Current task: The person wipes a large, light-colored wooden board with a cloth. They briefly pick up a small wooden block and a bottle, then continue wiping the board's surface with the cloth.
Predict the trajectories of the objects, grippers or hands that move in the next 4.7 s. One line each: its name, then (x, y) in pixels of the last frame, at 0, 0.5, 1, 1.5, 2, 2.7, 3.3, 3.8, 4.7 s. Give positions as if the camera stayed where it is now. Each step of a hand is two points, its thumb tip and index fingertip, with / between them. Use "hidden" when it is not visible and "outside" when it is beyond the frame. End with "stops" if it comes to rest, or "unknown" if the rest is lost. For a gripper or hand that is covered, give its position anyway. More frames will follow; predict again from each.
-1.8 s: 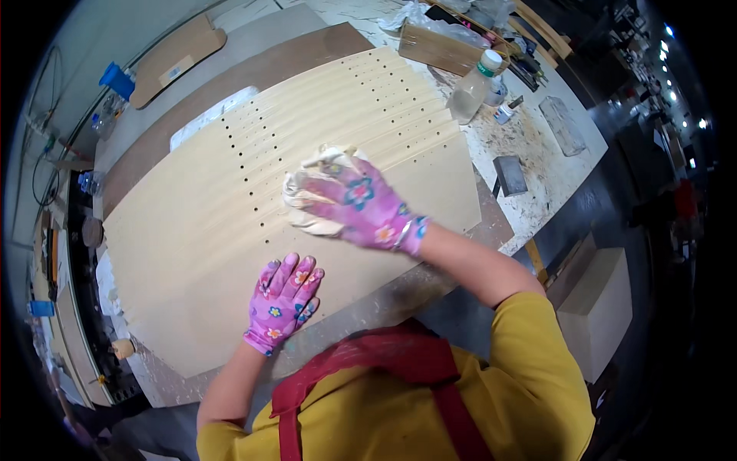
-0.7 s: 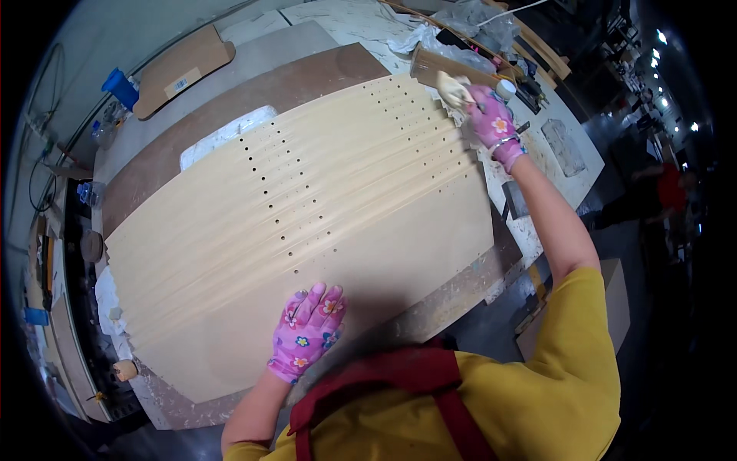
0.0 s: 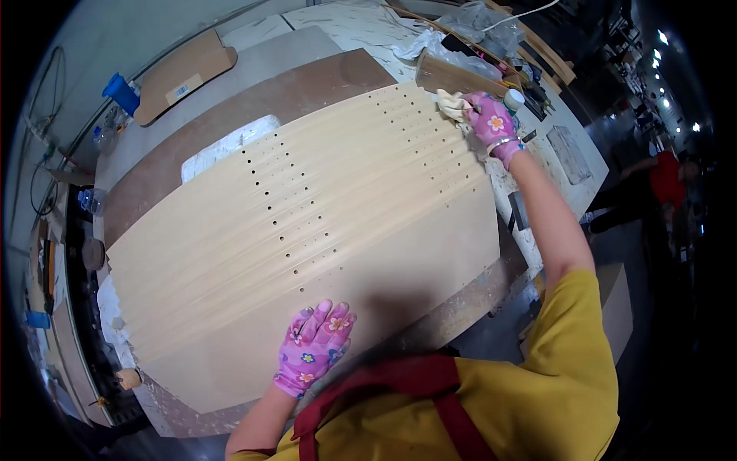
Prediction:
cream wiping cloth: (453, 105) (457, 106) (435, 111) (323, 117) (401, 101) (431, 70) (396, 89) (343, 109) (394, 87)
left hand: (344, 340)/(348, 318) (344, 339)/(350, 318) (340, 339)/(350, 322) (339, 338)/(346, 323) (341, 340)/(345, 327) (335, 343)/(340, 322) (179, 359)/(152, 344) (177, 362)/(151, 343) (159, 363)/(137, 358)
right hand: (465, 112)/(460, 102) (462, 112)/(459, 107) (444, 130)/(439, 114) (359, 129)/(349, 113) (413, 109)/(411, 103) (446, 69)/(440, 66) (415, 97)/(408, 83) (363, 105)/(356, 95) (389, 107)/(391, 84)

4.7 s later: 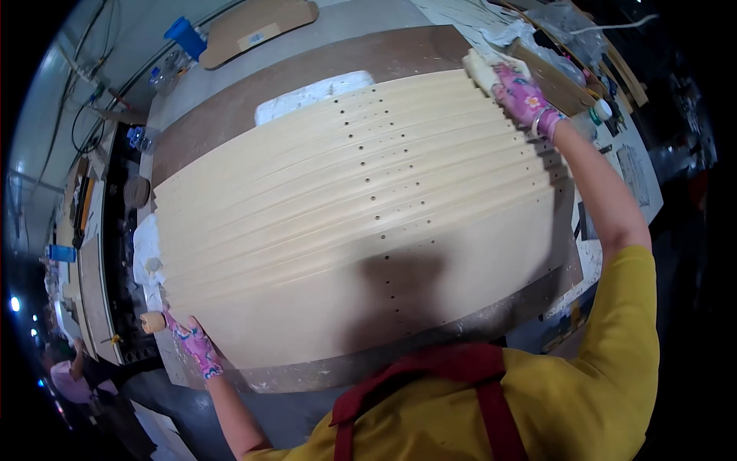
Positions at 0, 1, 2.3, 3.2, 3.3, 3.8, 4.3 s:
cream wiping cloth: (488, 69) (203, 163) (190, 175) (157, 207) (201, 184) (216, 193) (250, 172)
left hand: (188, 314)/(164, 306) (200, 316)/(194, 307) (209, 318)/(203, 310) (201, 320)/(191, 308) (203, 322)/(193, 310) (212, 316)/(204, 307) (204, 310)/(200, 298)
right hand: (482, 87)/(483, 66) (220, 183)/(205, 168) (204, 193)/(195, 180) (182, 212)/(171, 209) (236, 189)/(212, 184) (241, 194)/(224, 185) (277, 177)/(261, 166)

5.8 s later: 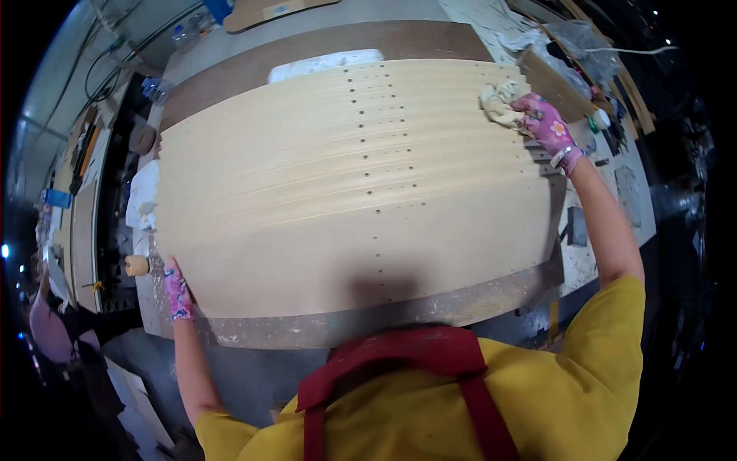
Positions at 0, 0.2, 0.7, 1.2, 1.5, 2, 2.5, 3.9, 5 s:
cream wiping cloth: (502, 103) (394, 112) (304, 126) (219, 151) (222, 168) (401, 119) (403, 135) (569, 143) (156, 224)
left hand: (169, 258)/(179, 252) (170, 260)/(182, 254) (198, 259)/(193, 250) (193, 263)/(189, 249) (201, 262)/(192, 241) (194, 258)/(191, 248) (186, 261)/(183, 248) (179, 259)/(186, 255) (197, 270)/(187, 248)
right hand: (523, 121)/(516, 108) (408, 116)/(406, 108) (321, 131)/(319, 121) (236, 153)/(227, 142) (239, 170)/(232, 161) (429, 131)/(414, 113) (429, 149)/(422, 137) (574, 135)/(573, 127) (179, 233)/(175, 226)

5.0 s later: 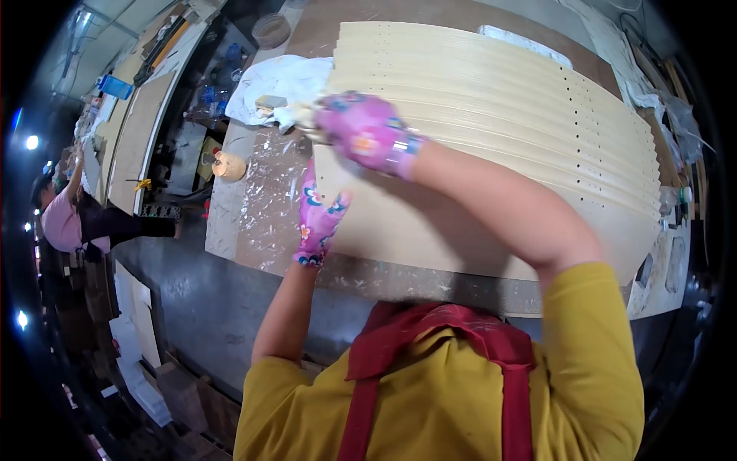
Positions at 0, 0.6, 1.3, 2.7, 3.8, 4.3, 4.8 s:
cream wiping cloth: (306, 116) (570, 162) (643, 204) (627, 171) hidden hidden hidden
stack of light wooden boards: (489, 144) (489, 144) (489, 144) (489, 144) (489, 144) (498, 177) (491, 197)
left hand: (350, 190)/(336, 160) (342, 189)/(311, 154) (454, 230)/(460, 193) (426, 221)/(436, 192) (465, 132)/(468, 92) (498, 48)/(462, 48) (518, 105)/(479, 90)
right hand: (339, 138)/(334, 128) (584, 191)/(584, 170) (650, 226)/(652, 215) (641, 194)/(640, 184) (668, 173)/(664, 158) (648, 150)/(639, 146) (642, 192)/(637, 187)

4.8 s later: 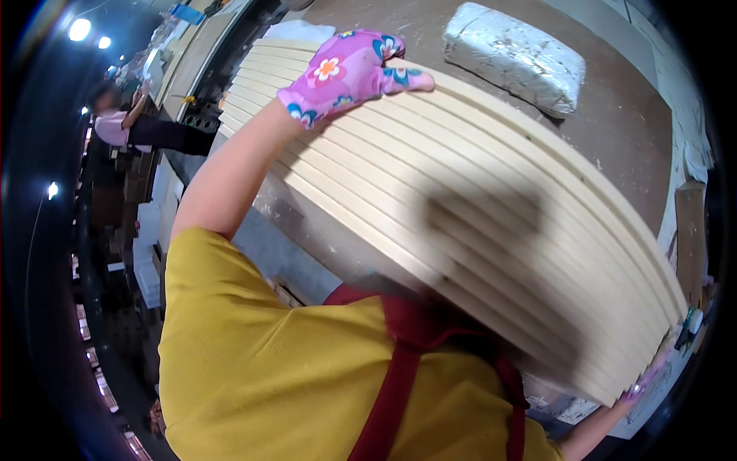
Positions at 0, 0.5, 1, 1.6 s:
stack of light wooden boards: (461, 196) (439, 220) (417, 249) (458, 282)
left hand: (425, 83)/(390, 65) (388, 80)/(384, 94) (337, 120)/(333, 118) (297, 87)/(295, 94)
right hand: (653, 280)/(652, 271) (647, 290)/(647, 280) (638, 313)/(639, 302) (621, 343)/(619, 320)

